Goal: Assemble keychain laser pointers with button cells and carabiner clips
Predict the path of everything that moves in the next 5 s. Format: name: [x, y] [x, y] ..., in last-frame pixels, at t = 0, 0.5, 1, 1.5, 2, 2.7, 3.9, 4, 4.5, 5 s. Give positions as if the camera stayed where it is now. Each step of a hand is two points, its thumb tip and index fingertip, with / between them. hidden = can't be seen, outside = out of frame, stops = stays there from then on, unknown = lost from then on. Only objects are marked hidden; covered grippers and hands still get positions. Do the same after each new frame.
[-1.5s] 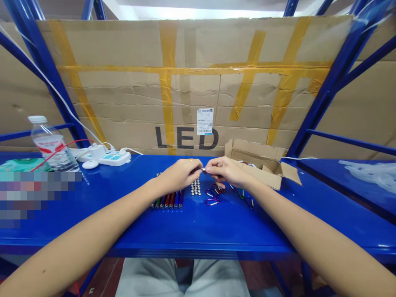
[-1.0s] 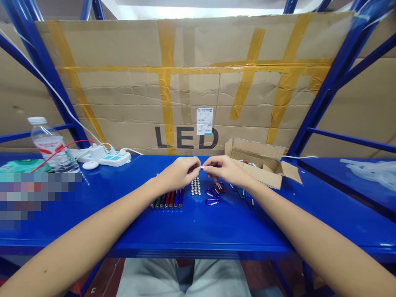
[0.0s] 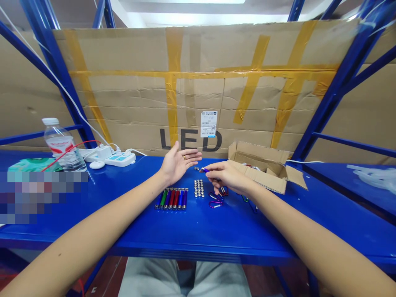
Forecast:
blue laser pointer: [205, 170] [205, 171] [213, 162] [204, 171] [187, 151] [200, 169] hidden hidden [199, 161] [195, 153]
purple-blue carabiner clip: [215, 204] [215, 204] [215, 204] [215, 204] [214, 205] [211, 173] hidden hidden [215, 164] [208, 161]
left hand: [178, 139]/[199, 151] [179, 140]/[200, 151] [198, 157]/[199, 161] [211, 176]/[205, 171] [185, 140]/[187, 145] [209, 171]/[203, 175] [195, 175]/[197, 176] [195, 174]/[197, 176] [200, 163]/[201, 164] [197, 156]/[198, 156]
right hand: [205, 176]/[203, 176] [205, 178]/[203, 180] [207, 168]/[210, 169] [207, 168]/[210, 169] [216, 207]/[220, 206] [210, 172]/[213, 174] [208, 176]/[207, 180] [208, 176]/[206, 180] [219, 161]/[216, 165] [223, 173]/[223, 176]

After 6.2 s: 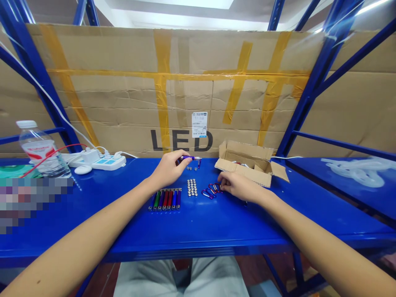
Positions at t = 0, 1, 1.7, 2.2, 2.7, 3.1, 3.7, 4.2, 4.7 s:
green carabiner clip: [235, 192] [235, 192] [231, 192] [227, 191] stops
dark carabiner clip: hidden [243, 195] [237, 194] [233, 193] stops
right hand: [223, 187]/[218, 184] [243, 195]/[242, 198] [236, 194]/[231, 196] [234, 194]/[228, 194] [230, 179]/[228, 179] [210, 195]/[210, 200] [211, 199]/[206, 200] [213, 196]/[207, 200] [214, 194]/[208, 198]

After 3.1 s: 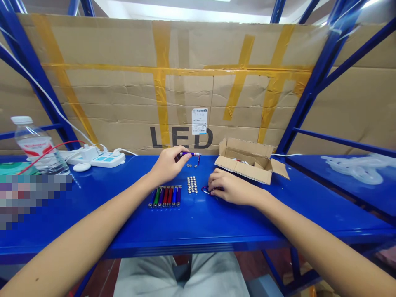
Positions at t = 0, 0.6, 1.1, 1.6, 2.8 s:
blue laser pointer: [187, 153] [188, 153] [188, 154] [188, 154] [208, 153]
right hand: [211, 193]/[210, 197] [211, 197]/[206, 197] [213, 193]/[207, 197] [214, 191]/[209, 195] [209, 159]/[205, 157]

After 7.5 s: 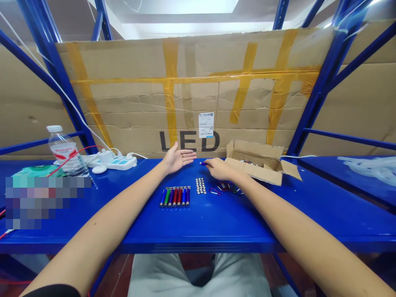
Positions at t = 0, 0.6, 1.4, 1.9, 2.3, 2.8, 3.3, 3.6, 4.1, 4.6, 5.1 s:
left hand: [177, 142]/[194, 152] [176, 147]/[192, 158] [178, 147]/[194, 160] stops

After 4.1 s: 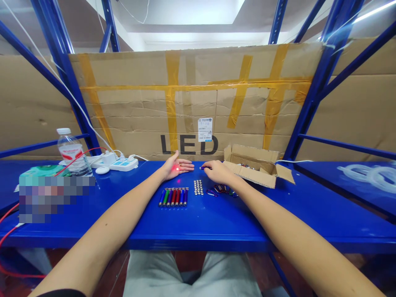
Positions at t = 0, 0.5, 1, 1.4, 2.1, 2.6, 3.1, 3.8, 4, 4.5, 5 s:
blue laser pointer: [203, 167] [203, 168] [202, 168] [202, 169] [197, 176] stops
small open cardboard box: [254, 166] [254, 166] [254, 166] [254, 166] [254, 166] [254, 166] [256, 164] [279, 168] stops
blue laser pointer barrel: [186, 196] [186, 196] [186, 196] [186, 196] [186, 196] [186, 196] [186, 196] [186, 196] [186, 196] [186, 196] [190, 207]
left hand: [178, 150]/[192, 163] [178, 150]/[192, 163] [179, 150]/[193, 163] [193, 164]/[194, 166] [193, 176]/[194, 175] [193, 178]/[194, 178] [188, 169]/[187, 172] [184, 171]/[183, 174] [184, 176]/[182, 176] [187, 187]/[186, 185] [186, 184]/[180, 179]
right hand: [206, 169]/[200, 169] [206, 169]/[199, 169] [204, 169]/[198, 169] [203, 171]/[201, 169] [207, 176]/[203, 176] [206, 178]/[203, 178] [230, 169]/[229, 164] [250, 169]/[251, 166] [252, 168]/[254, 166] [191, 192]/[186, 195] [191, 202]/[190, 206]

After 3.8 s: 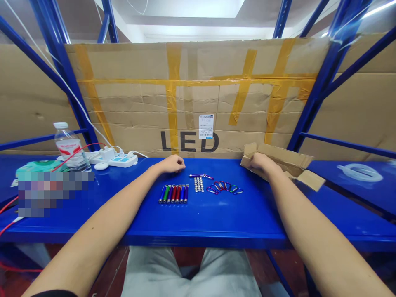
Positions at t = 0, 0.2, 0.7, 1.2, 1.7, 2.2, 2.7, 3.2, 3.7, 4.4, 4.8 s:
blue laser pointer barrel: [186, 194] [186, 194] [186, 194] [190, 204] [210, 186] [222, 170] [220, 170] [219, 171] [211, 176] [210, 174] [213, 170]
left hand: [184, 168]/[183, 171] [184, 173]/[182, 174] [187, 184]/[186, 182] [186, 181]/[180, 176] [191, 173]/[189, 173] [199, 188]/[203, 193] [197, 189]/[203, 196] [197, 192]/[202, 197] [195, 196]/[195, 197] [207, 168]/[208, 169] [209, 171]/[214, 170]
right hand: [250, 167]/[252, 164] [252, 166]/[255, 164] [192, 189]/[186, 192] [191, 199]/[190, 203] [219, 192]/[216, 188] [225, 176]/[226, 172] [223, 177]/[225, 173] [221, 177]/[223, 172] [214, 182]/[211, 180] [211, 178]/[210, 178] [212, 175]/[211, 174]

